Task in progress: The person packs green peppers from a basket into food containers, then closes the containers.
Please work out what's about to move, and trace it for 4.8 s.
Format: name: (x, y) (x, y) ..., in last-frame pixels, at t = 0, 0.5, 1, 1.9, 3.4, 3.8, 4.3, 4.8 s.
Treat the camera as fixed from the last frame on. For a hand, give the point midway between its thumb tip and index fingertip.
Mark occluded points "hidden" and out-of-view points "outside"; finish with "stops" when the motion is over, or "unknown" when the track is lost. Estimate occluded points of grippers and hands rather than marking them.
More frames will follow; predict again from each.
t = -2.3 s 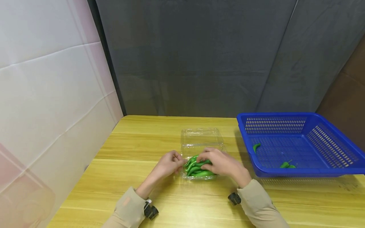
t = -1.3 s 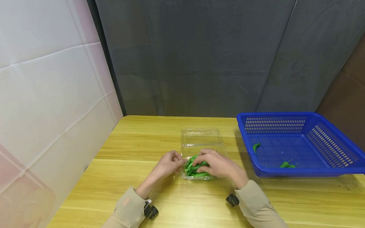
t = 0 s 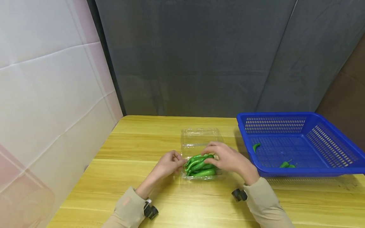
right hand: (195, 158) (201, 151) (207, 147) (220, 141) (240, 136) (245, 136) (247, 137) (246, 140)

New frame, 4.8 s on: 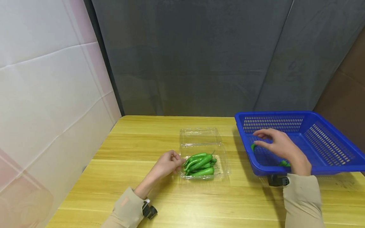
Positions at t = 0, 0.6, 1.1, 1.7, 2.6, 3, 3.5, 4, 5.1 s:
long curved green pepper: (253, 147) (253, 147) (253, 147) (253, 148) (257, 150) (259, 155) (258, 152) (260, 149) (266, 137)
right hand: (245, 139) (241, 142) (241, 146) (242, 150) (247, 158) (251, 160) (252, 153) (253, 150) (258, 139)

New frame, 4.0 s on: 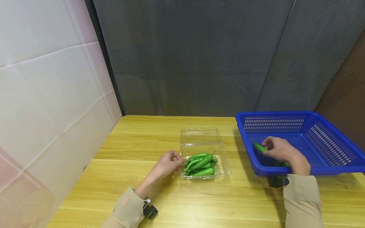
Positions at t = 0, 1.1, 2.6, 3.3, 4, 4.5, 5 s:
long curved green pepper: (261, 149) (266, 137) (240, 133) (228, 135) (219, 138) (210, 144) (206, 148)
right hand: (254, 150) (258, 139) (236, 136) (225, 138) (215, 141) (208, 146) (203, 150)

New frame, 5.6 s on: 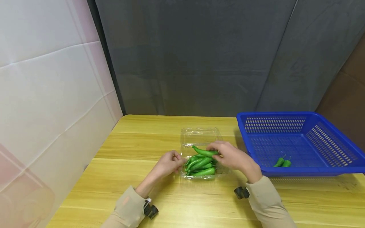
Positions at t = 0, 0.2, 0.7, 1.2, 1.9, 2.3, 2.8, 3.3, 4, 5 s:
right hand: (202, 153) (202, 153) (201, 153) (202, 157) (200, 157) (200, 156) (200, 155) (203, 149) (215, 139) (228, 135)

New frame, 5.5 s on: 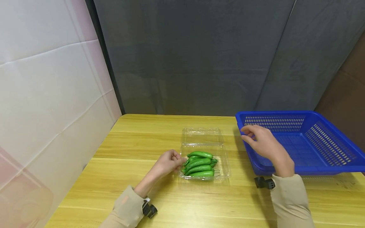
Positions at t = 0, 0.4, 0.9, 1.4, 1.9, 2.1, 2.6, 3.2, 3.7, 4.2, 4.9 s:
slender green pepper: (278, 162) (278, 162) (278, 162) (278, 162) (278, 162) (278, 162) (278, 162) (278, 162) (278, 162) (278, 162) (268, 164)
right hand: (232, 134) (236, 135) (241, 136) (245, 138) (249, 140) (250, 142) (252, 148) (254, 152) (256, 155) (258, 158) (261, 163)

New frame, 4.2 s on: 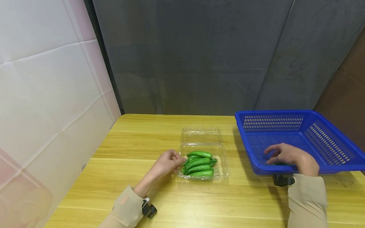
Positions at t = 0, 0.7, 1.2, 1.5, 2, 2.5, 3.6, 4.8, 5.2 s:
slender green pepper: (277, 163) (267, 163) (268, 163) (269, 163) (270, 163) (268, 156) (270, 145) (262, 137) (254, 136)
right hand: (257, 157) (261, 162) (262, 163) (263, 163) (260, 160) (257, 154) (258, 146) (249, 138) (242, 137)

